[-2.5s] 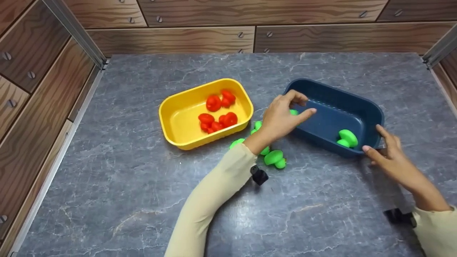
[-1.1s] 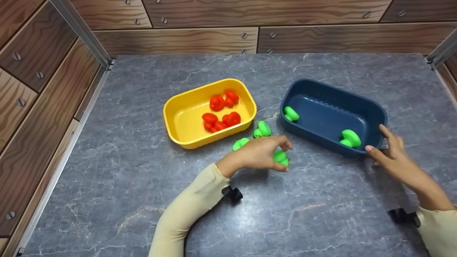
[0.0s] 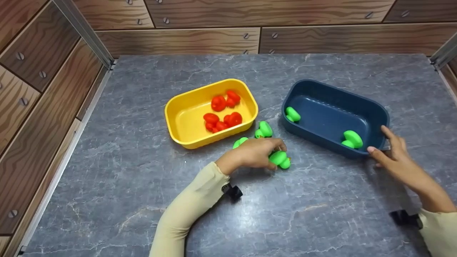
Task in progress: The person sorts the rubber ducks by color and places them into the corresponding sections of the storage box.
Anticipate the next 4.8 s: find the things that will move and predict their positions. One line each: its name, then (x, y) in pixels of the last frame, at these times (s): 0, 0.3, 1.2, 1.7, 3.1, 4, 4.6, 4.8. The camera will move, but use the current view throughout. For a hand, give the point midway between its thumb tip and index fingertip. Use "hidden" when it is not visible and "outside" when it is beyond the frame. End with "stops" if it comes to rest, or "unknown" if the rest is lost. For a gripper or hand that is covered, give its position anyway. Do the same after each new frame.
green rubber duck: (280, 159) (280, 160) (292, 157) (296, 148) (326, 112) (333, 107) (335, 112) (336, 112)
left hand: (285, 163) (284, 163) (294, 160) (297, 151) (326, 118) (336, 112) (338, 116) (339, 116)

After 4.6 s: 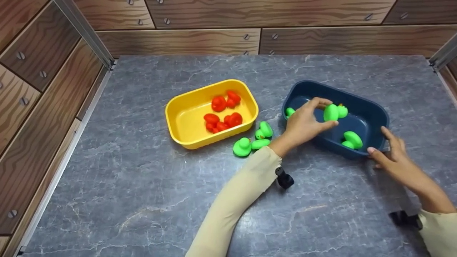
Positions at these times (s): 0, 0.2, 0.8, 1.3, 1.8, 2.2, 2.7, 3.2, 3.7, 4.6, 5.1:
green rubber duck: (335, 113) (335, 112) (342, 134) stops
green rubber duck: (261, 145) (261, 145) (261, 145) (261, 145) (261, 145) (261, 145) (261, 145) (261, 148) (261, 149) (266, 151) (272, 149)
left hand: (338, 117) (339, 117) (332, 115) (311, 130) (287, 136) (278, 143) (274, 147) (271, 150) (268, 149) (272, 148) (276, 147)

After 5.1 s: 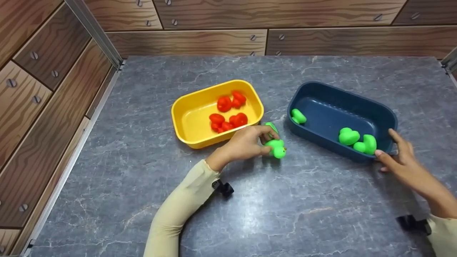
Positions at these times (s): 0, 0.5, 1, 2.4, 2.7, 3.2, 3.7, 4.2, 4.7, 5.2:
green rubber duck: (276, 148) (286, 143) (307, 143) (337, 121) (341, 119) (346, 113) (343, 126) (315, 122) stops
left hand: (281, 148) (287, 144) (306, 142) (334, 124) (339, 122) (342, 116) (344, 119) (338, 119) (327, 116) (294, 113)

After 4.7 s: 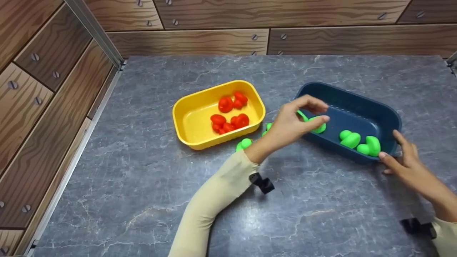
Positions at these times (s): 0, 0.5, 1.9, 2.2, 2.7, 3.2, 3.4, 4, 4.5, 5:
green rubber duck: (243, 146) (243, 146) (243, 146) (243, 146) (243, 146) (248, 149) (248, 149) (247, 151) (252, 154) (258, 156)
left hand: (330, 118) (296, 115) (255, 139) (256, 146) (259, 151) (259, 152) (259, 153) (254, 153) (257, 155) (262, 158)

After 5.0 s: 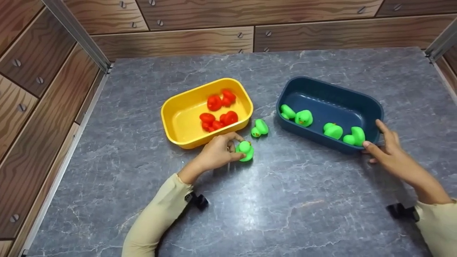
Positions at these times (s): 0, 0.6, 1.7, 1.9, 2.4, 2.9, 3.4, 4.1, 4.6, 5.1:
green rubber duck: (245, 151) (262, 143) (304, 126) (309, 125) (317, 123) (325, 117) (329, 112) (315, 127) stops
left hand: (252, 153) (268, 145) (308, 130) (312, 128) (320, 126) (328, 120) (332, 116) (320, 116) (290, 117) (278, 127)

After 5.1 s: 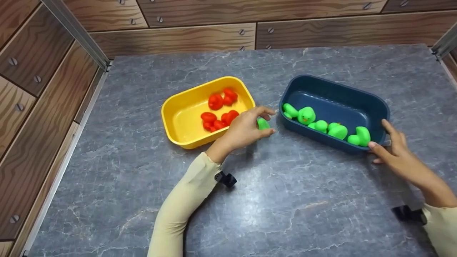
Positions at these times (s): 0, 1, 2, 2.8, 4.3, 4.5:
green rubber duck: (263, 125) (263, 129) (264, 135) (266, 136) (307, 133) (313, 129)
left hand: (281, 126) (278, 134) (275, 140) (274, 139) (313, 138) (319, 134)

